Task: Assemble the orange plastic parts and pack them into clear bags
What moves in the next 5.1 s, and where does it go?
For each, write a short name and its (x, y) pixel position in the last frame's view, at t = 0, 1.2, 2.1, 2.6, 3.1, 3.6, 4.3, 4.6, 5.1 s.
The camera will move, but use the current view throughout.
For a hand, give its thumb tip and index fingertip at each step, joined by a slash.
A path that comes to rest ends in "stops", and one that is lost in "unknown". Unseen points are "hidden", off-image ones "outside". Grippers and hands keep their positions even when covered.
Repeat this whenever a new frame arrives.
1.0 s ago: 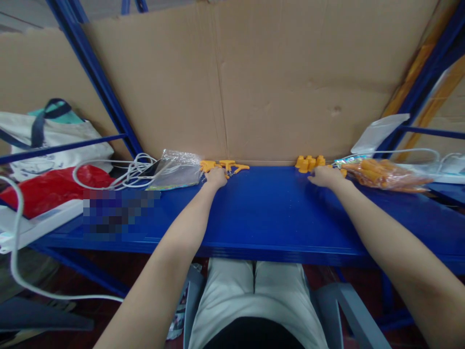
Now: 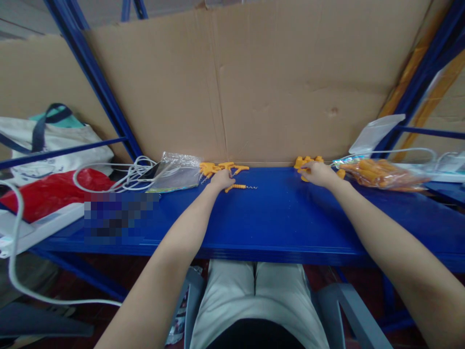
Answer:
orange T-handle corkscrew: (240, 186) (253, 184) (254, 180) (254, 180) (258, 176) stops
orange bell-shaped plastic sleeve: (305, 174) (288, 177) (283, 178) (283, 179) (276, 177) (273, 178) (272, 174) stops
left hand: (232, 181)/(232, 181) (247, 187)/(248, 183) (251, 182)/(250, 177) (249, 181)/(248, 176) (252, 177)/(253, 172) (251, 177)/(252, 172) stops
right hand: (301, 170)/(299, 170) (284, 180)/(285, 177) (286, 179)/(281, 177) (286, 180)/(281, 176) (275, 181)/(275, 170) (276, 182)/(274, 174) (274, 172)/(275, 176) (272, 161)/(273, 176) (273, 162)/(276, 180)

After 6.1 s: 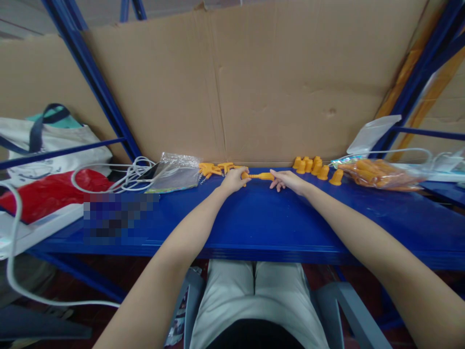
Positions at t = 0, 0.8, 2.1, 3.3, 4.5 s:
left hand: (247, 179)/(248, 175) (248, 179)/(248, 175) (249, 180)/(248, 175) (251, 180)/(250, 175) (250, 178)/(252, 162)
right hand: (267, 171)/(269, 180) (269, 174)/(268, 178) (268, 169)/(271, 182) (270, 166)/(275, 183) (277, 164)/(277, 176)

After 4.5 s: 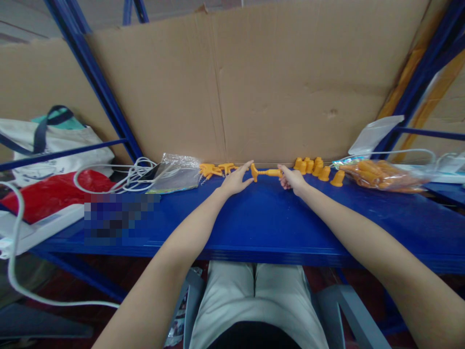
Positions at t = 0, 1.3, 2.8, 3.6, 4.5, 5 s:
orange T-handle corkscrew: (260, 173) (280, 170) stops
orange bell-shaped plastic sleeve: (275, 173) hidden (286, 177) stops
orange T-handle corkscrew: hidden hidden (227, 153) (257, 188) (254, 185) (247, 181)
left hand: (251, 179)/(253, 163) (216, 179)/(217, 171) (225, 160)/(236, 157) (255, 187)/(256, 184) (254, 187)/(249, 185) (243, 185)/(242, 180)
right hand: (278, 165)/(278, 176) (277, 182)/(276, 177) (304, 175)/(303, 166) (300, 173)/(298, 160) unknown

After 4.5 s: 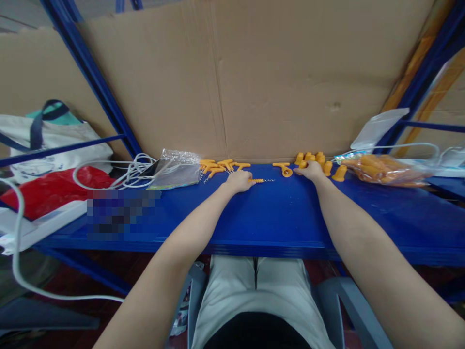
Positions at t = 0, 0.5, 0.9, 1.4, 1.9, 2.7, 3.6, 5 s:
orange T-handle corkscrew: (255, 181) (248, 177) (249, 175) (249, 174) (254, 176) stops
orange bell-shaped plastic sleeve: hidden (294, 156) (279, 171) (279, 172) (270, 175) stops
left hand: (255, 183)/(250, 181) (244, 181)/(243, 176) (245, 178)/(245, 172) (245, 178)/(244, 172) (250, 179)/(249, 173) stops

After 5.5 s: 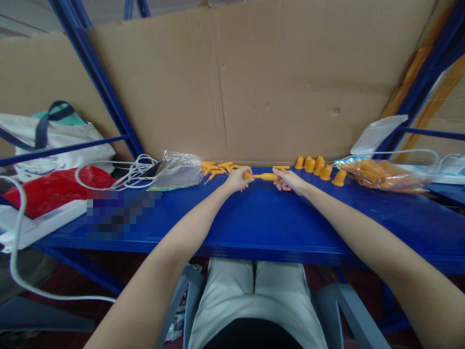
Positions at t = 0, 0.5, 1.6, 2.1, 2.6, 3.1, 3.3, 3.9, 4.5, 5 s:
orange T-handle corkscrew: (255, 176) (254, 177) (256, 178) (268, 151) (277, 165) stops
orange bell-shaped plastic sleeve: (270, 176) (268, 177) (269, 179) (281, 157) (285, 169) hidden hidden hidden hidden (290, 173)
left hand: (253, 179)/(252, 175) (251, 180)/(251, 176) (252, 181)/(252, 177) (250, 177)/(252, 159) (248, 180)/(251, 171) (249, 181)/(252, 173) (247, 180)/(250, 172) (228, 178)/(230, 173) (242, 180)/(244, 180) (240, 180)/(244, 175)
right hand: (270, 168)/(275, 182) (270, 180)/(269, 174) (269, 173)/(275, 184) (279, 163)/(280, 156) (281, 172)/(282, 168) (278, 176)/(278, 165) (277, 176)/(280, 163) (274, 177)/(272, 162) (274, 179)/(271, 164) (266, 180)/(257, 173)

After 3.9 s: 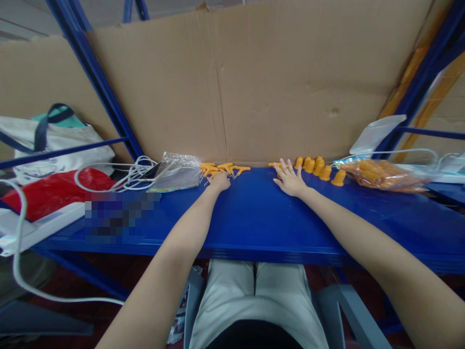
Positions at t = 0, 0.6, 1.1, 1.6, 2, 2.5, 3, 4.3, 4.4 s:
orange T-handle corkscrew: (241, 170) (241, 170) (241, 170) (241, 170) (245, 170) (246, 171) (252, 173) (256, 172) (255, 171)
left hand: (228, 179)/(230, 174) (242, 181)/(243, 181) (240, 181)/(244, 175) (234, 182)/(244, 176) stops
right hand: (274, 178)/(272, 163) (274, 180)/(270, 164) (266, 181)/(257, 174) (246, 177)/(237, 175) (249, 179)/(237, 175) (243, 182)/(234, 178) (240, 184)/(235, 180) (243, 174)/(239, 174) (243, 174)/(238, 175)

